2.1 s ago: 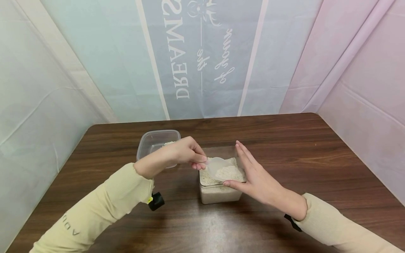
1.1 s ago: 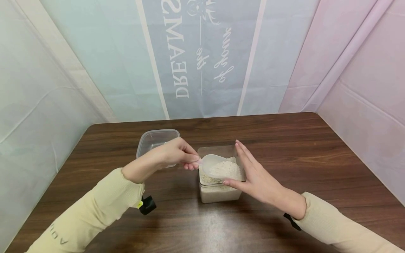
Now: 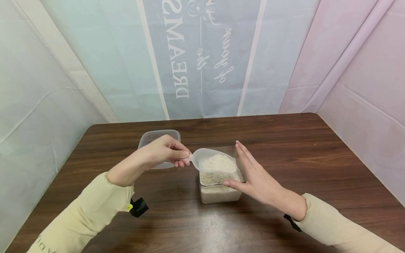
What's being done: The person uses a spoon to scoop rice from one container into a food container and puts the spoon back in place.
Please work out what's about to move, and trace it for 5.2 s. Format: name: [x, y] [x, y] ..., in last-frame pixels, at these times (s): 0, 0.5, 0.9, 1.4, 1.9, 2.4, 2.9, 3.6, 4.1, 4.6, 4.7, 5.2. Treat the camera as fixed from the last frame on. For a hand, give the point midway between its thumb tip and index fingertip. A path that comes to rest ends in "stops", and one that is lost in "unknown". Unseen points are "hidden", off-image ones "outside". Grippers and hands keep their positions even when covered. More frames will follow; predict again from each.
translucent plastic scoop: [208, 160] [204, 154] [198, 149] [188, 144] [178, 140] [170, 137] [163, 136] [154, 138] [151, 143] [150, 148] [149, 148] [150, 153]
left hand: [191, 158] [186, 154] [179, 149] [168, 146] [159, 145] [151, 142] [146, 142] [139, 143] [135, 147] [133, 151] stops

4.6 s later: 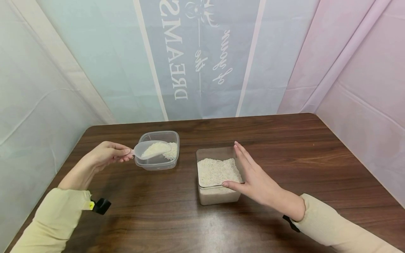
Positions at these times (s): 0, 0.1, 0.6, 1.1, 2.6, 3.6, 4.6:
translucent plastic scoop: [149, 150] [148, 150] [149, 155] [149, 155] [149, 155] [150, 151] [154, 142]
left hand: [132, 153] [131, 154] [132, 156] [132, 156] [136, 154] [136, 152] [140, 142]

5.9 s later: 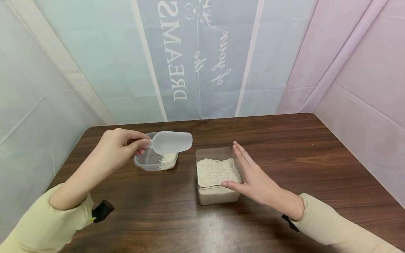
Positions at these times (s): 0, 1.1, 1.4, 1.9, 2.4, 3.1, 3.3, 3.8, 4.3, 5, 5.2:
translucent plastic scoop: [168, 143] [187, 152] [191, 154] [195, 155] [199, 153] [204, 155] [206, 157] [210, 162] [209, 165] stops
left hand: [151, 145] [172, 151] [175, 153] [182, 153] [182, 153] [191, 156] [195, 156] [199, 160] [195, 163] stops

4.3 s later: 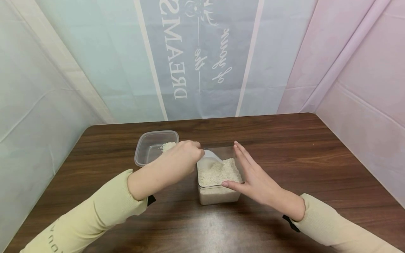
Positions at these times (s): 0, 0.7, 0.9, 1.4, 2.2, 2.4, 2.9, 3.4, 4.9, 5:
translucent plastic scoop: [209, 162] [209, 164] [209, 164] [212, 167] [217, 168] stops
left hand: [195, 159] [197, 159] [197, 159] [203, 161] [211, 162] [210, 161] [206, 162] [206, 161] [203, 163] [202, 164]

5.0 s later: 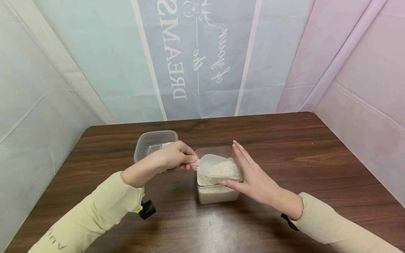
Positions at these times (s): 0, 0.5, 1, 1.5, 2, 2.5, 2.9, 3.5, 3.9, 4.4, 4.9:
translucent plastic scoop: [215, 166] [212, 164] [208, 159] [204, 154] [197, 150] [187, 144] [179, 141] [167, 139] [160, 139] [152, 141] [144, 143]
left hand: [201, 164] [195, 162] [190, 159] [185, 156] [177, 152] [168, 147] [160, 145] [150, 145] [142, 145] [134, 148] [126, 150]

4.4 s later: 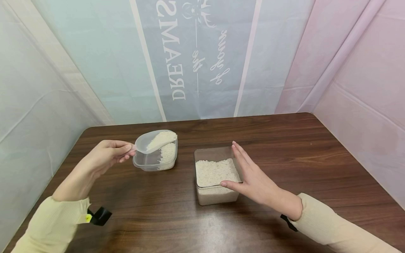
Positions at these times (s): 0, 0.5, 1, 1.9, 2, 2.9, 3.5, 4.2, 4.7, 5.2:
translucent plastic scoop: [151, 142] [144, 144] [139, 146] [135, 148] stops
left hand: [133, 149] [126, 151] [121, 153] [118, 155] [117, 155] [117, 154] [118, 154] [119, 154] [121, 153] [123, 153]

